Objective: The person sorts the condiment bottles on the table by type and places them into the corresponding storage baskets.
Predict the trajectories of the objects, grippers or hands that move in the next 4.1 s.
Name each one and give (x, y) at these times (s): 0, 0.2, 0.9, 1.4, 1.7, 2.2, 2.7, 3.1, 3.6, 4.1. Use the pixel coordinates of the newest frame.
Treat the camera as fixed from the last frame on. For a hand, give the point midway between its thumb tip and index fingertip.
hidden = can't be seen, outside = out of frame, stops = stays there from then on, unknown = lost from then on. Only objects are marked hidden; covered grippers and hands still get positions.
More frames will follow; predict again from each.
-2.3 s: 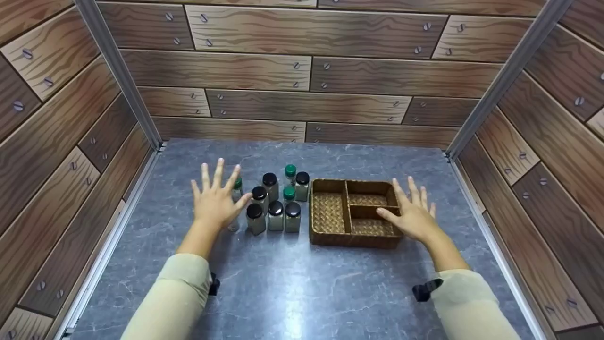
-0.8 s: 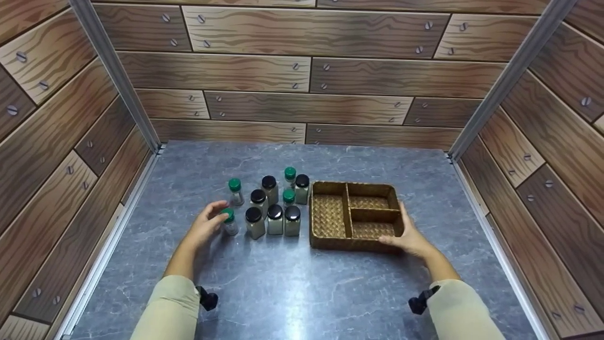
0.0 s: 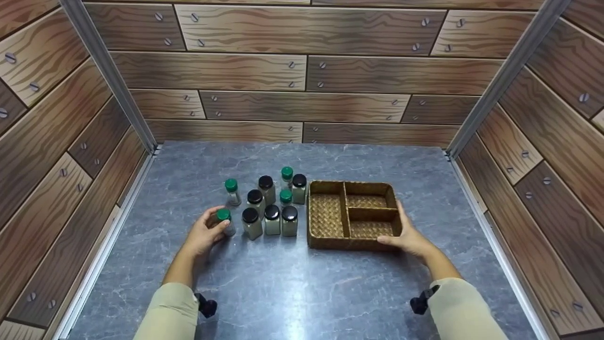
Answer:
small green-capped spice bottle: (226, 221) (224, 221) (221, 223) (223, 218) (225, 214) (236, 210) (254, 204) (277, 197) (299, 196) (313, 198)
left hand: (238, 217) (237, 218) (234, 219) (237, 214) (239, 210) (250, 206) (266, 201) (290, 195) (311, 194) (325, 197)

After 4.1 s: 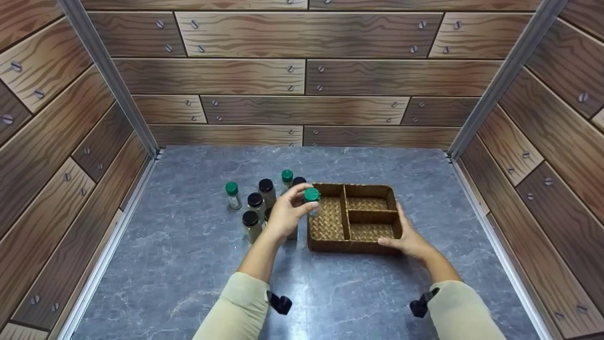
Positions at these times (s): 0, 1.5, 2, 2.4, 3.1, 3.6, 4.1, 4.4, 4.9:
small green-capped spice bottle: (312, 200) (332, 198) stops
left hand: (324, 199) (344, 196) (344, 193) (345, 193) (344, 191) (338, 182) (328, 182) (317, 185) (286, 192)

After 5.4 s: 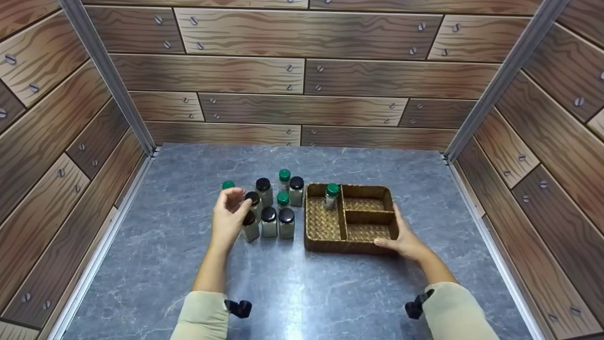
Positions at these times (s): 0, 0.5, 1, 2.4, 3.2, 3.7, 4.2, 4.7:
black-capped jar of brown spice: (250, 227) (250, 227) (250, 227) (249, 225) (248, 222) (246, 217) (246, 215) (247, 210)
left hand: (258, 200) (252, 215) (250, 223) (259, 222) (258, 218) (257, 213) (258, 211) (258, 205)

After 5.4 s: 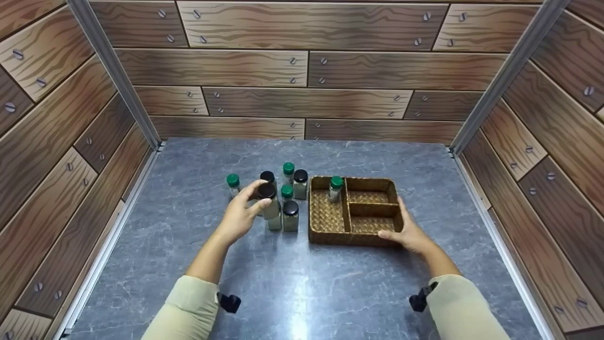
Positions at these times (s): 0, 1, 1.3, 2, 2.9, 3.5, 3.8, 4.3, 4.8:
black-capped jar of brown spice: (269, 201) (302, 201) (313, 200) (335, 204) (363, 209) (372, 215) (374, 216) (381, 215) (384, 217)
left hand: (280, 196) (314, 196) (324, 195) (345, 199) (373, 205) (382, 210) (386, 210) (393, 209) (395, 211)

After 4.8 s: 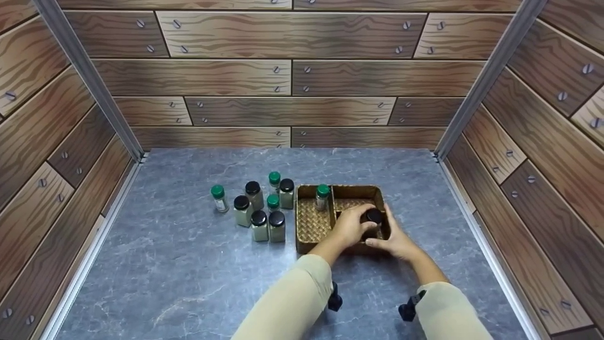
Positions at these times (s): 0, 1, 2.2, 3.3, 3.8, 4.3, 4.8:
left hand: (382, 218) (387, 216) (376, 215) (324, 234) (294, 228) (270, 218) (272, 217)

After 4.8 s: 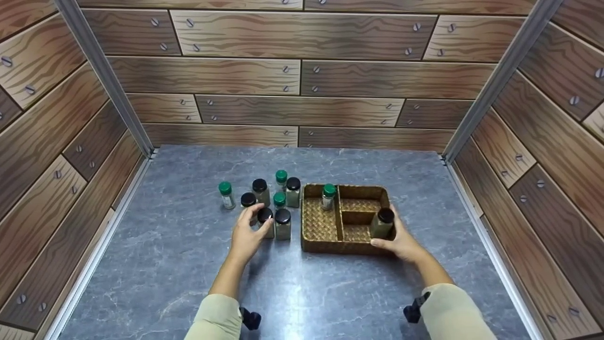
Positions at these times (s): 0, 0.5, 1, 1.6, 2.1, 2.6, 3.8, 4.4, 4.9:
black-capped jar of white seasoning: (266, 222) (266, 223) (266, 222) (266, 223) (266, 223) (263, 223) (257, 204) (275, 194) (294, 190)
left hand: (278, 215) (278, 217) (279, 219) (279, 220) (279, 219) (276, 220) (272, 200) (289, 189) (306, 186)

